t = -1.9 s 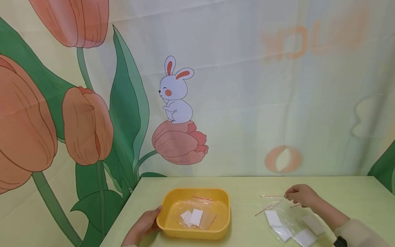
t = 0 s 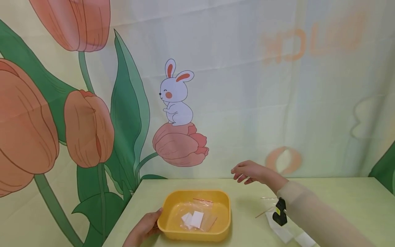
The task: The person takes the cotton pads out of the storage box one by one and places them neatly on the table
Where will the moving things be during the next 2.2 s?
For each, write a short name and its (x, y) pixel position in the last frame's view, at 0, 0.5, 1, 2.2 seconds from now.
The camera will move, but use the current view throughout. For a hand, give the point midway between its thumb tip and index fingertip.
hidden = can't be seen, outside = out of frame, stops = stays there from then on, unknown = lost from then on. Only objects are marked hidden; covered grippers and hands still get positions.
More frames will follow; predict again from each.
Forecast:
right hand: (224, 167) (210, 171) (201, 178) (199, 197)

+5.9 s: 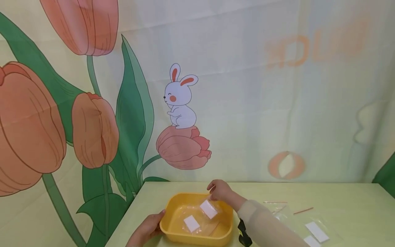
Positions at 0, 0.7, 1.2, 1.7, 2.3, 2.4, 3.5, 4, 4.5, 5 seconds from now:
clear zip bag with white cotton pad: (209, 208) (214, 204) (222, 196) (236, 185) (259, 179) (263, 179) (286, 188) (293, 201) (296, 211) (296, 214)
right hand: (204, 187) (207, 184) (214, 177) (227, 168) (247, 164) (251, 163) (276, 172) (282, 183) (288, 195) (289, 201)

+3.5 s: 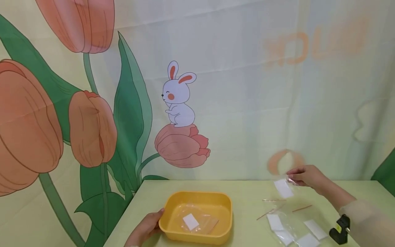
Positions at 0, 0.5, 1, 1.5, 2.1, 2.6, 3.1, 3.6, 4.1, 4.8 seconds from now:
clear zip bag with white cotton pad: (285, 187) (292, 199) (295, 209) (295, 212) stops
right hand: (275, 170) (281, 181) (287, 193) (288, 198) (289, 200) (290, 199) (292, 196) (290, 184) (276, 172) (253, 162)

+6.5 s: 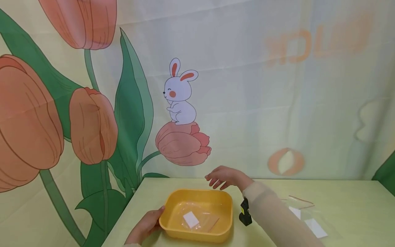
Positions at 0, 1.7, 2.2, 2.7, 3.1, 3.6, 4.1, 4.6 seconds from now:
clear zip bag with white cotton pad: (196, 220) (196, 220) (196, 218) (195, 217) (199, 211) (203, 204) (206, 203) (216, 193)
right hand: (201, 173) (200, 201) unknown

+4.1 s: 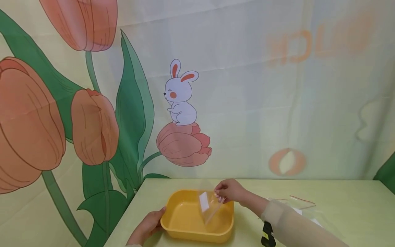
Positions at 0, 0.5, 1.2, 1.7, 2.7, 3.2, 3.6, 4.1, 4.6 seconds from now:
clear zip bag with white cotton pad: (207, 203) (217, 193) (237, 187) (252, 184) (274, 195) (279, 206) (281, 210) (283, 212) hidden
right hand: (209, 185) (220, 177) (238, 172) (252, 172) (271, 183) (276, 194) (281, 200) (284, 204) unknown

